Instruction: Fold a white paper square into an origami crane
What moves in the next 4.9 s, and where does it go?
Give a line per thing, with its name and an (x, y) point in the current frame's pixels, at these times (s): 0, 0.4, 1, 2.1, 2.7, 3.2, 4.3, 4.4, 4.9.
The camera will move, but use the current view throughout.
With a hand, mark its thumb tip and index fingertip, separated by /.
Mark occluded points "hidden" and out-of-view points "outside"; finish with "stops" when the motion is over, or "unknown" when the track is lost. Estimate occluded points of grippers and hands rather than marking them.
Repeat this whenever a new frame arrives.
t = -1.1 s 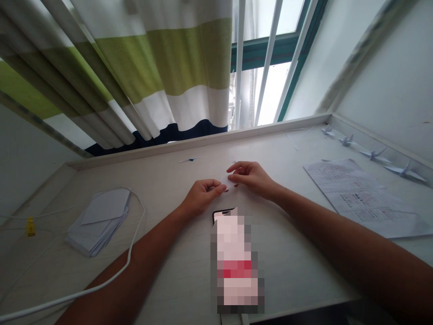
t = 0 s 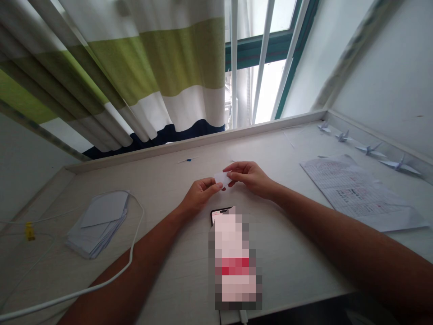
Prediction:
right hand: (226, 175)/(223, 172) (225, 177)/(223, 175) (226, 180)/(221, 173) (225, 181)/(219, 177) (226, 181)/(224, 181) (223, 178)/(223, 176) (222, 181)/(224, 182) stops

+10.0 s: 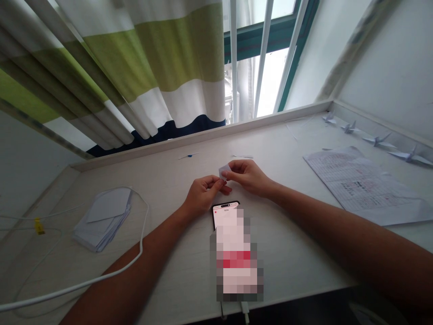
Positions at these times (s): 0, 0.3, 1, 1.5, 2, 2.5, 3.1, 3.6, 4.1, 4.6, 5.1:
left hand: (227, 179)/(228, 185) (224, 179)/(224, 189) (223, 184)/(222, 194) (218, 178)/(218, 180) (223, 179)/(211, 174) (221, 173)/(218, 170) (220, 173)/(220, 178) (220, 173)/(216, 165) (223, 178)/(216, 177) (222, 178)/(214, 174) (222, 175)/(220, 172)
right hand: (221, 173)/(225, 177) (222, 171)/(225, 178) (221, 173)/(222, 175) (222, 177)/(219, 169) (222, 175)/(230, 160) (221, 177)/(225, 163) (218, 175)/(223, 167) (222, 174)/(217, 165) (221, 178)/(225, 176) (222, 175)/(221, 169) (220, 176)/(224, 173)

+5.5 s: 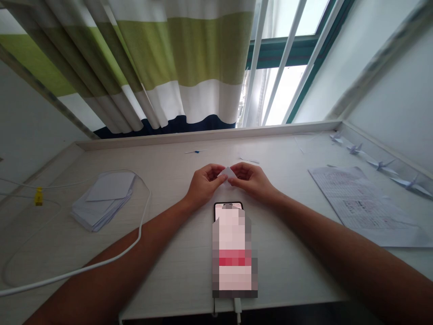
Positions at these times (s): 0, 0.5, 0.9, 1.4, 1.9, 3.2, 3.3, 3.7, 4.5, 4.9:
small folded white paper: (228, 176) (226, 174) (227, 174) (226, 174) (226, 175) (224, 172) (225, 172) (226, 170) (227, 167) (226, 172)
left hand: (230, 176)/(226, 170) (229, 175)/(224, 169) (230, 175)/(226, 169) (229, 175)/(224, 170) (229, 175)/(224, 171) (227, 172)/(221, 167) (227, 172)/(221, 167) (227, 171)/(212, 172) (226, 170)/(224, 168) (226, 169)/(224, 172)
right hand: (227, 181)/(228, 172) (229, 175)/(227, 172) (229, 175)/(227, 174) (231, 175)/(226, 174) (230, 174)/(228, 176) (222, 182)/(227, 187) (222, 182)/(228, 187) (224, 179)/(232, 181) (225, 179)/(224, 173) (229, 169)/(233, 173)

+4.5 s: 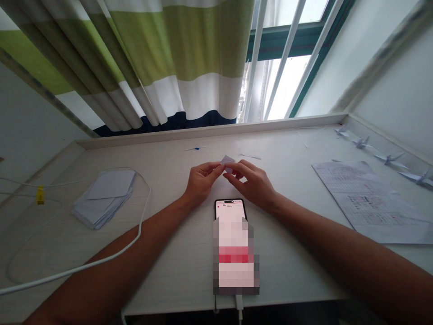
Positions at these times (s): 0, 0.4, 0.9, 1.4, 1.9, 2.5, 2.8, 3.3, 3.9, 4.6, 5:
right hand: (226, 175)/(224, 170) (230, 165)/(234, 169) (225, 171)/(227, 163) (229, 167)/(233, 164) (227, 168)/(231, 164) (223, 172)/(227, 166) (222, 178)/(227, 165) (223, 173)/(227, 167) (226, 170)/(236, 170) (228, 168)/(230, 168) (228, 168)/(231, 166)

